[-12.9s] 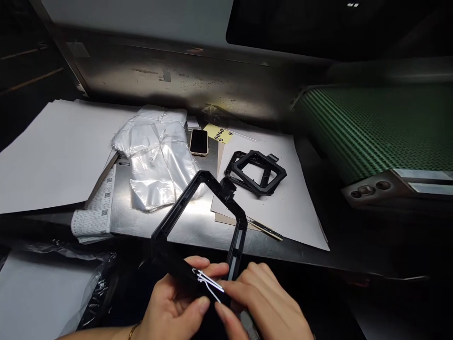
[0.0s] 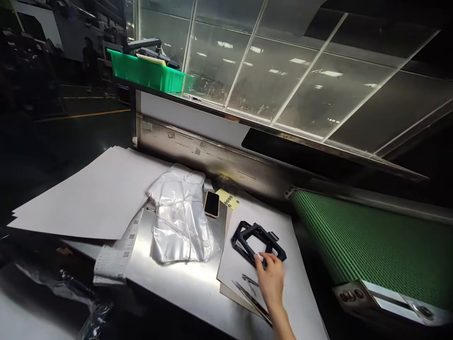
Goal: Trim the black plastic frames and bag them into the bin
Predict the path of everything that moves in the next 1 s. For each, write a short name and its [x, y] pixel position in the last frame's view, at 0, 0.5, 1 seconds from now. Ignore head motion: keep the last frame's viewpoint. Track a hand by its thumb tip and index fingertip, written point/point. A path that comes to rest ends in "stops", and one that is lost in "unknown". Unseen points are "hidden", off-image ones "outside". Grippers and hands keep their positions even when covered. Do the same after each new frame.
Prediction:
black plastic frame: [258, 245] [237, 256] [207, 274]

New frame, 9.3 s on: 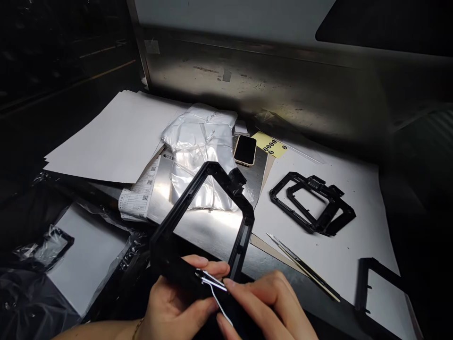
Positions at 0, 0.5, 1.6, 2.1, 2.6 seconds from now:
black plastic frame: [203, 241] [191, 229] hidden [204, 290] [163, 286]
metal nail clipper: hidden [233, 291] [291, 234] stops
clear plastic bag: hidden hidden [202, 171] [225, 247] [195, 267]
left hand: [217, 294]/[203, 265] [205, 279]/[198, 258] unknown

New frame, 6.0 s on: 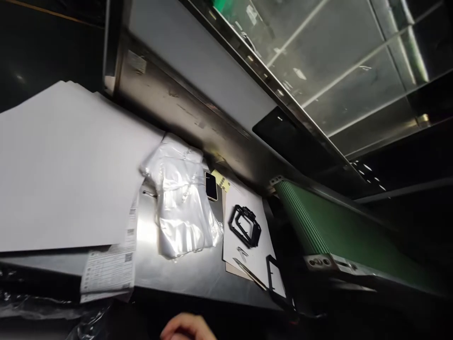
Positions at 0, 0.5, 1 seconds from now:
black plastic frame: [243, 226] [242, 225] [261, 279]
right hand: [185, 308]/[184, 311] [257, 229]/[257, 229] [298, 282]/[291, 275]

